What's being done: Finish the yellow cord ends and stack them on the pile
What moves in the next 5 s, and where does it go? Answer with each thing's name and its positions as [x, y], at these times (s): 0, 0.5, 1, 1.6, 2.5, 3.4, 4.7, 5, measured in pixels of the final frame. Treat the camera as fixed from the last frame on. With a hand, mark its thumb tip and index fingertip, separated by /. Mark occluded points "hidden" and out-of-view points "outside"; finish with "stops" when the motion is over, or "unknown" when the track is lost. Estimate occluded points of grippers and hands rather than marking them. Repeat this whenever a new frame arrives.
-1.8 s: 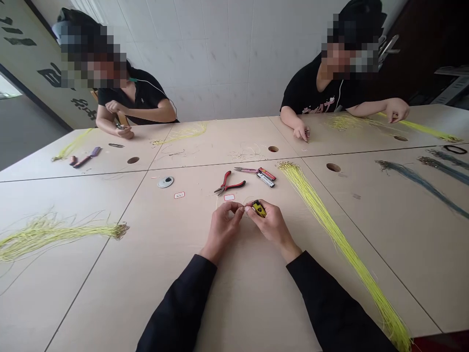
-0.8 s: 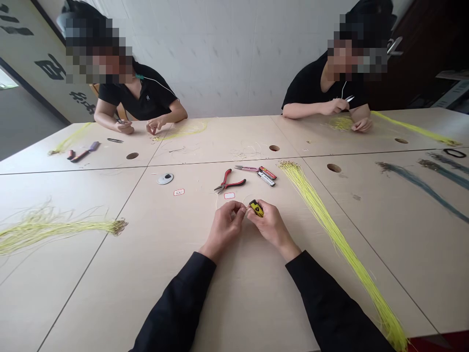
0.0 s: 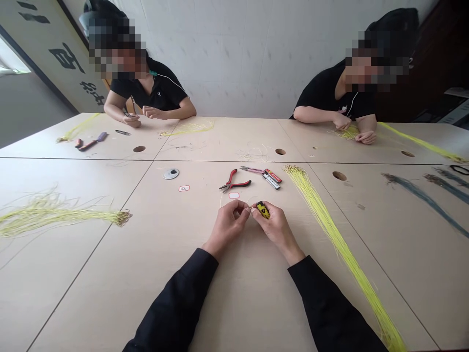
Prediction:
yellow and black lighter: [263, 210] [265, 211] [278, 205] [281, 205] [285, 205] stops
red-handled pliers: [234, 182] [234, 182] [234, 182] [239, 180] [246, 200] [257, 201] [251, 194] [258, 196]
single yellow cord: [249, 208] [249, 208] [223, 197] [215, 193] [232, 193] [232, 196] [274, 212] [276, 217]
left hand: [250, 209]/[249, 214] [248, 207]/[248, 212] [223, 197]/[226, 202] [214, 195]/[218, 195] [241, 200]/[246, 192] [234, 198]/[238, 200] [276, 217]/[272, 212] [278, 222]/[271, 216]
right hand: [252, 209]/[252, 211] [255, 206]/[258, 212] [273, 203]/[273, 195] [244, 181]/[245, 183] [250, 202]/[239, 193] [260, 192]/[252, 191] [257, 180]/[251, 189] [256, 193]/[255, 202]

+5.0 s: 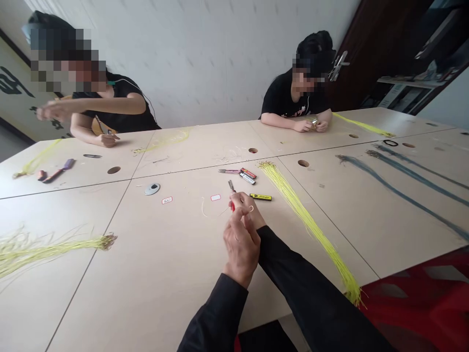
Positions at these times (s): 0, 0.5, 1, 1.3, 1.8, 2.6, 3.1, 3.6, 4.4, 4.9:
red-handled pliers: [234, 195] [234, 193] [233, 203] stops
single yellow cord: [248, 208] [217, 192] [218, 197] [219, 198] [219, 198] [219, 197] [219, 197] [223, 194] [218, 198] [219, 198]
left hand: [250, 212]/[245, 208] [218, 193]/[220, 197] [217, 196]/[220, 202] [220, 196]/[223, 203] [219, 196]/[223, 206] [220, 196]/[222, 207] [220, 196]/[223, 202] [215, 197]/[220, 207] [210, 192]/[204, 211] [214, 193]/[207, 212]
right hand: [231, 192]/[233, 200] [229, 196]/[231, 204] [230, 207]/[231, 211] [229, 208]/[229, 212] [229, 209]/[230, 215] [228, 208]/[228, 215] [228, 206]/[230, 218] [233, 199]/[237, 213] [229, 203]/[234, 216] [230, 203]/[234, 216]

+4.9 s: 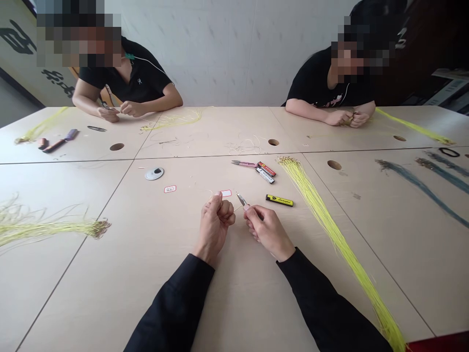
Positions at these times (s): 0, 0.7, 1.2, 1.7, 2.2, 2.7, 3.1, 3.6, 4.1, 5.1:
red-handled pliers: [249, 209] [252, 208] [248, 212] [248, 213] [248, 214] [250, 212] [251, 212] [253, 213] [254, 211] [269, 202]
single yellow cord: [232, 198] [233, 200] [234, 198] [232, 198] [232, 199] [234, 200] [234, 199] [235, 200] [236, 200] [249, 210]
left hand: [226, 191]/[214, 212] [215, 192]/[216, 208] [238, 199]/[238, 204] [235, 199]/[235, 209] [236, 199]/[236, 207] [238, 200]/[237, 210] [238, 201]/[238, 211] [239, 201]/[238, 210] [238, 201]/[238, 210] [252, 210]/[249, 216]
right hand: [243, 205]/[246, 221] [246, 203]/[249, 219] [244, 209]/[248, 224] [245, 210]/[244, 222] [244, 212]/[244, 223] [246, 212]/[248, 224] [246, 213]/[247, 225] [248, 213]/[254, 225] [250, 210]/[252, 220] [259, 205]/[259, 206]

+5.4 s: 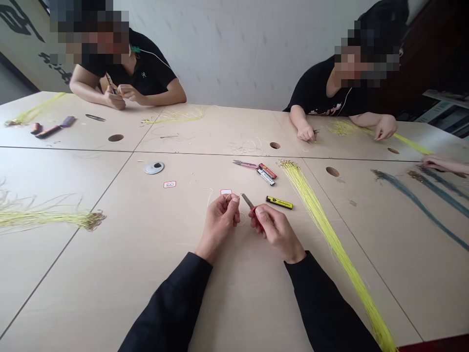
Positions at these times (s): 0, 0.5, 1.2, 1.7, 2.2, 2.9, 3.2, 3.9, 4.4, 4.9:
left hand: [239, 195]/[238, 206] [241, 195]/[239, 208] [240, 195]/[238, 207] [241, 195]/[238, 206] [240, 196]/[239, 205] [241, 196]/[240, 206] [241, 196]/[239, 207] [237, 201]/[232, 218] [221, 188]/[215, 209] [229, 191]/[217, 210]

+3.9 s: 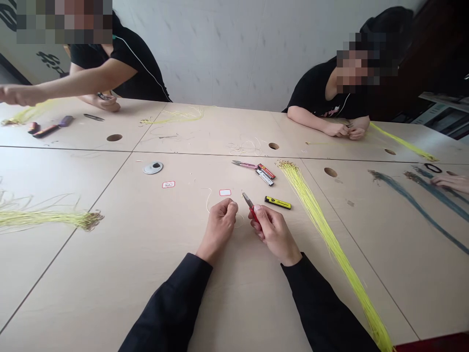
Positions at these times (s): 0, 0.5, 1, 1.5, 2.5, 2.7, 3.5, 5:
yellow and black lighter: [278, 202] [278, 202] [278, 202] [278, 202] [274, 202] [274, 202] [257, 214] hidden
red-handled pliers: [253, 211] [250, 211] [250, 211] [249, 209] [236, 181] stops
single yellow cord: [237, 198] [233, 198] [234, 198] [232, 200] [216, 196] [219, 194] [241, 203] [284, 201]
left hand: [236, 201]/[231, 218] [220, 188]/[214, 209] [227, 191]/[216, 210] [234, 196]/[234, 196] [222, 192]/[226, 197] [227, 193]/[229, 200] [246, 207]/[243, 211] [242, 198]/[243, 213]
right hand: [255, 204]/[251, 220] [249, 207]/[250, 223] [248, 206]/[249, 223] [248, 208]/[249, 222] [261, 192]/[256, 184] [269, 201]/[267, 196] [256, 198]/[260, 223] unknown

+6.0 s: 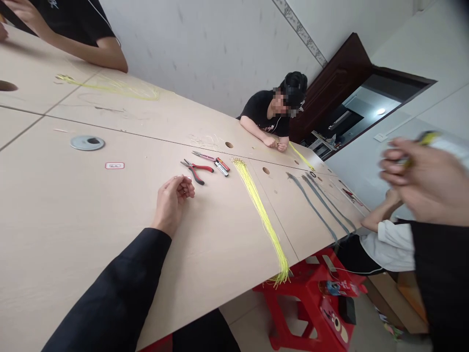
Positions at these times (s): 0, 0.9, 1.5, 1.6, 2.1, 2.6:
yellow and black lighter: [421, 152] [265, 156] [305, 232] [298, 226] [245, 232] [244, 234]
single yellow cord: [286, 187] [257, 186] [282, 220] [278, 217] hidden hidden
left hand: [185, 177]/[190, 183] [185, 176]/[190, 181] [190, 178]/[193, 184] [192, 179]/[195, 185] [188, 210]/[191, 211] outside
right hand: [365, 142]/[369, 152] [258, 158]/[256, 159] [293, 226]/[285, 230] [288, 221]/[280, 225] [238, 236]/[238, 230] [240, 235]/[237, 234]

